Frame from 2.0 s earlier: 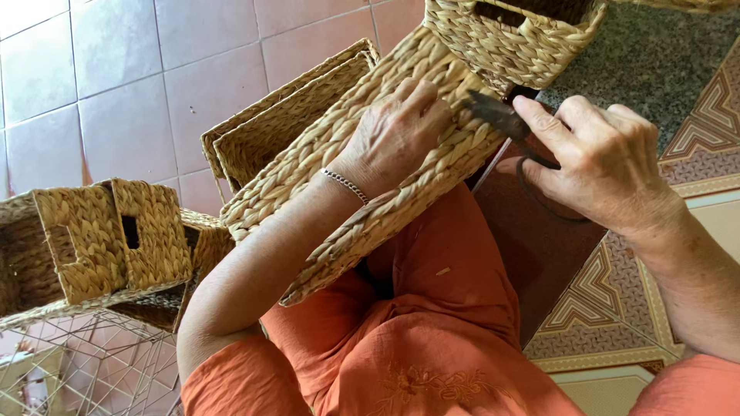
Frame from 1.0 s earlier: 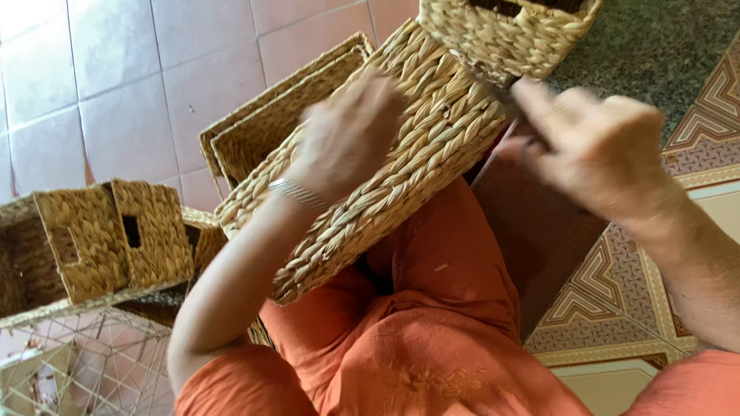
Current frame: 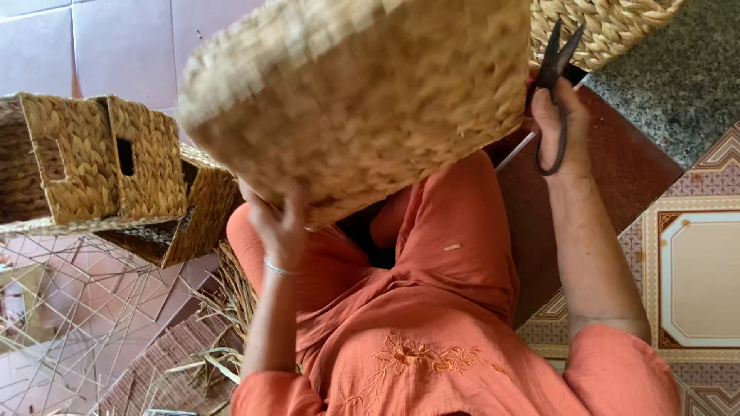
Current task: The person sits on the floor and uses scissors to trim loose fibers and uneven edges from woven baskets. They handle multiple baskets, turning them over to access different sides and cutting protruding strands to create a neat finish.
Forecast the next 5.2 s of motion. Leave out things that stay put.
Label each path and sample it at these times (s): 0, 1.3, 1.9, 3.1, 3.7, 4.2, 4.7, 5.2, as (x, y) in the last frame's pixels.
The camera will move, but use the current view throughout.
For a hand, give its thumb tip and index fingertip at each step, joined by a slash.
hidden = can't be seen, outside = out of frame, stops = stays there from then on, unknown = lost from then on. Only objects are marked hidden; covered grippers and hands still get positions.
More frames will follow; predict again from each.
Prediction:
black metal scissors: (548, 83) (422, 145) (368, 154) (353, 153) (360, 211) (353, 212) (392, 207) (550, 115)
rectangular woven basket: (364, 104) (389, 107) (393, 104) (383, 117) (355, 135) (346, 134) (364, 121) (374, 126)
left hand: (295, 184)/(269, 167) (299, 154)/(298, 153) (284, 146)/(286, 140) (253, 171)/(253, 154) (298, 212)/(292, 204) (298, 208)/(287, 207) (299, 201)/(291, 202) (298, 204)/(292, 201)
right hand: (541, 93)/(535, 79) (424, 178)/(413, 119) (368, 191)/(354, 137) (361, 193)/(344, 135) (366, 240)/(345, 197) (365, 217)/(344, 193) (387, 231)/(377, 180) (522, 127)/(535, 98)

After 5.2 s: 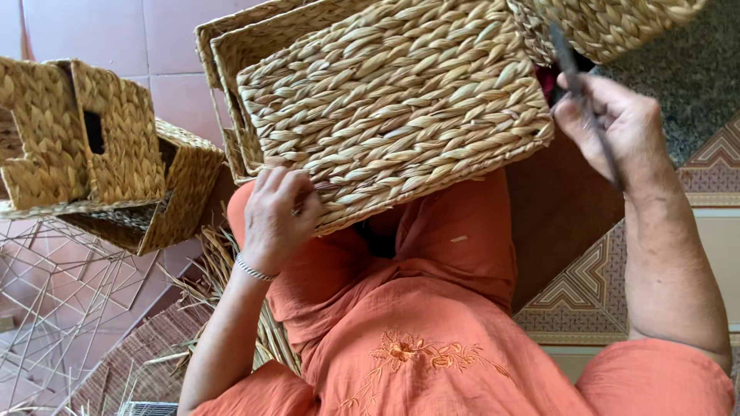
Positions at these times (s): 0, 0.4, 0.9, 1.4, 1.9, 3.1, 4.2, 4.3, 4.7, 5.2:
black metal scissors: (582, 102) (552, 154) (550, 153) (554, 152) (558, 156) (606, 73) (588, 92) (582, 92) (572, 90) (588, 152)
rectangular woven basket: (395, 110) (400, 109) (400, 103) (401, 102) (399, 109) (380, 99) (376, 158) (373, 160) (380, 154) (405, 125)
left hand: (311, 193)/(306, 189) (405, 173)/(415, 161) (462, 131)/(469, 125) (457, 131)/(459, 128) (442, 104)/(444, 107) (261, 164)/(194, 120) (261, 220)/(197, 180) (260, 220)/(195, 181) (265, 216)/(202, 175) (259, 210)/(228, 171)
right hand: (554, 113)/(563, 84) (537, 188)/(550, 131) (536, 190)/(543, 132) (542, 191)/(549, 133) (545, 185)/(563, 125) (589, 98)/(593, 64) (574, 118)/(592, 54) (570, 116)/(589, 53) (568, 115)/(597, 61) (563, 154)/(556, 117)

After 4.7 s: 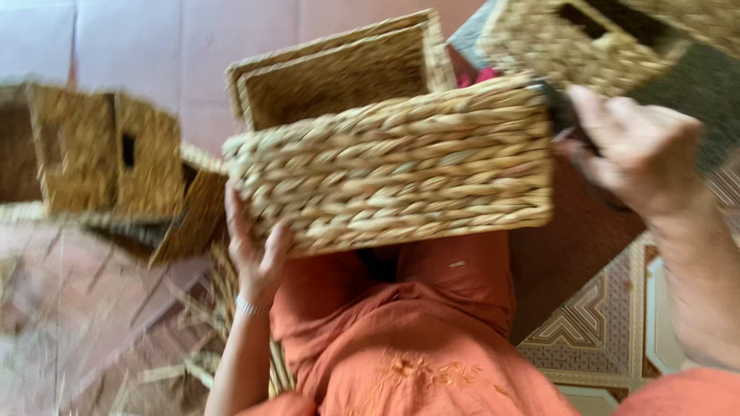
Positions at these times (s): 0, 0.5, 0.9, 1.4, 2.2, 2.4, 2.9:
black metal scissors: (569, 121) (585, 176) (555, 143) (547, 119) (577, 131) (620, 172) (604, 210)
rectangular woven basket: (393, 171) (421, 144) (408, 127) (396, 105) (394, 111) (424, 129) (443, 151)
left hand: (284, 222)/(232, 181) (279, 216)/(254, 181) (266, 196)/(266, 172) (300, 175)/(287, 160) (293, 179)/(273, 139) (306, 194)/(291, 148) (335, 210)/(317, 178)
right hand: (567, 144)/(591, 96) (561, 176)/(555, 144) (550, 156)/(536, 151) (546, 133)/(538, 122) (558, 148)/(561, 125) (595, 185)/(598, 162) (603, 199)/(588, 200)

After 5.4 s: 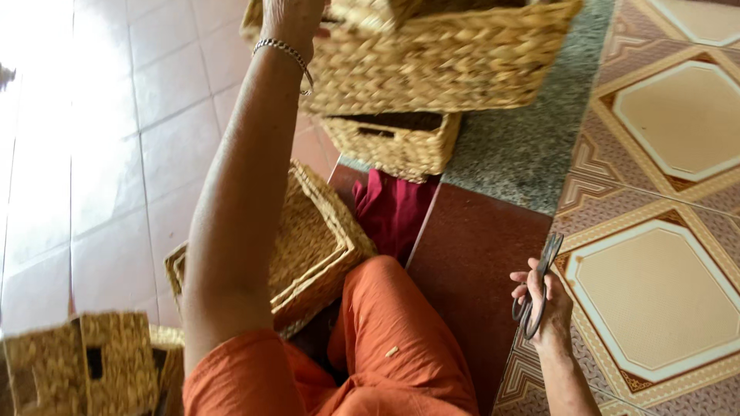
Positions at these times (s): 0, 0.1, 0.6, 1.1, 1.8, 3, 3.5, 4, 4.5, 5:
black metal scissors: (539, 283) (530, 277) (409, 249) (323, 225) (285, 259) (309, 210) (305, 212) (307, 205) (298, 210) (321, 221)
medium woven basket: (295, 248) (295, 248) (295, 248) (295, 248) (202, 267) (209, 265) (213, 267) (218, 259) (209, 262) (219, 252)
large woven basket: (318, 289) (318, 289) (318, 289) (256, 263) (249, 271) (256, 267) (257, 269) (260, 262) (251, 265) (251, 260)
left hand: outside (251, 14)/outside (209, 263)/(197, 250) (191, 323)/(180, 322) (280, 282)/(278, 276) (188, 322)/(182, 320) (189, 316)/(185, 315) (194, 316)/(191, 315) (189, 318)/(176, 310) (300, 273)/(298, 270)
right hand: (535, 272)/(531, 262) (525, 268)/(522, 258) (417, 242)/(416, 228) (334, 226)/(336, 210) (317, 273)/(304, 246) (325, 215)/(329, 198) (324, 198)/(324, 197) (326, 192)/(327, 192) (317, 207)/(316, 200) (340, 232)/(338, 208)

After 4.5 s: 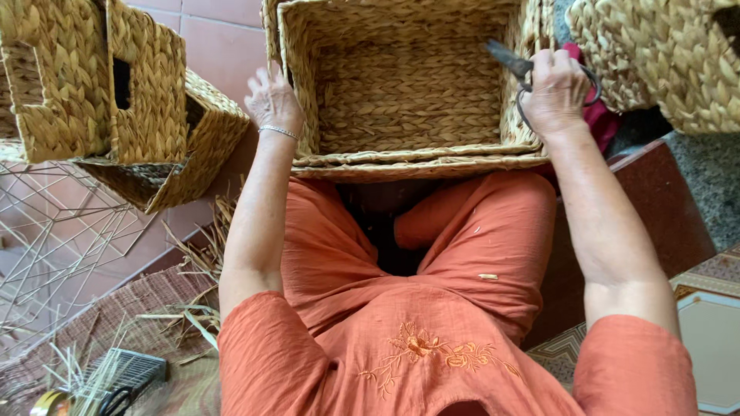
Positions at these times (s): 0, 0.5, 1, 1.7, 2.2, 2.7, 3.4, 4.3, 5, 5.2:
black metal scissors: (532, 76) (579, 131) (625, 213) stops
medium woven basket: (407, 79) (427, 80) (409, 92) (398, 71) (381, 55) (361, 76) (426, 91) (452, 78) (461, 76) (463, 80)
large woven basket: (407, 98) (428, 101) (428, 101) (415, 91) (404, 75) (376, 82) (428, 98) (451, 86) (433, 89) (424, 90)
left hand: (286, 103)/(276, 83) (463, 155)/(459, 147) (555, 103)/(540, 87) (544, 55)/(523, 57) outside/(490, 13) (515, 85)/(496, 77) (359, 100)/(359, 101) (297, 92)/(296, 87) (330, 119)/(325, 98) (362, 123)/(358, 96)
right hand: (527, 79)/(539, 71) (554, 145)/(580, 113) (605, 223)/(638, 206) (559, 125)/(579, 92) (517, 141)/(536, 92) (538, 112)/(549, 80) (544, 81)/(544, 89) (558, 80)/(557, 70) (573, 71)/(592, 51) (437, 102)/(423, 90)

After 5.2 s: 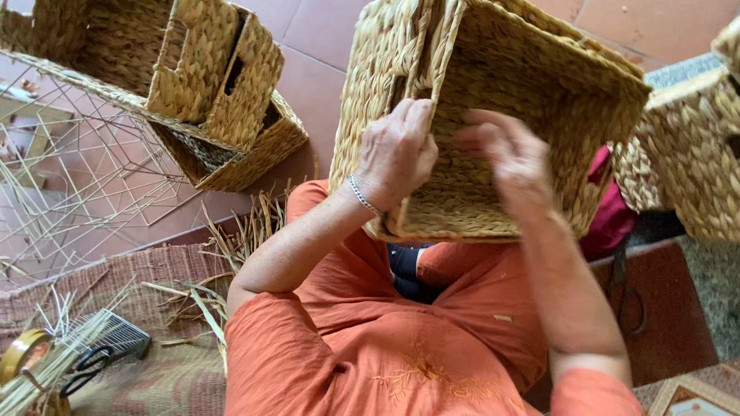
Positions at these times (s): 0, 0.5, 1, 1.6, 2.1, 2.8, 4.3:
medium woven basket: (515, 125) (485, 129) (499, 127) (524, 127) (490, 122) (472, 120) (476, 98)
large woven basket: (480, 125) (432, 140) (400, 142) (485, 110) (487, 109) (463, 118) (447, 178)
left hand: (425, 135)/(431, 112) (433, 163)/(418, 114) (430, 181)/(416, 117) (441, 121)/(419, 86) (420, 126)/(408, 130) (352, 92)/(350, 103) (482, 145)/(458, 146)
right hand: (488, 138)/(477, 126) (441, 110)/(421, 122) (469, 110)/(452, 109) (440, 132)/(431, 107) (600, 118)/(631, 103) (592, 127)/(594, 126) (534, 192)/(586, 166)

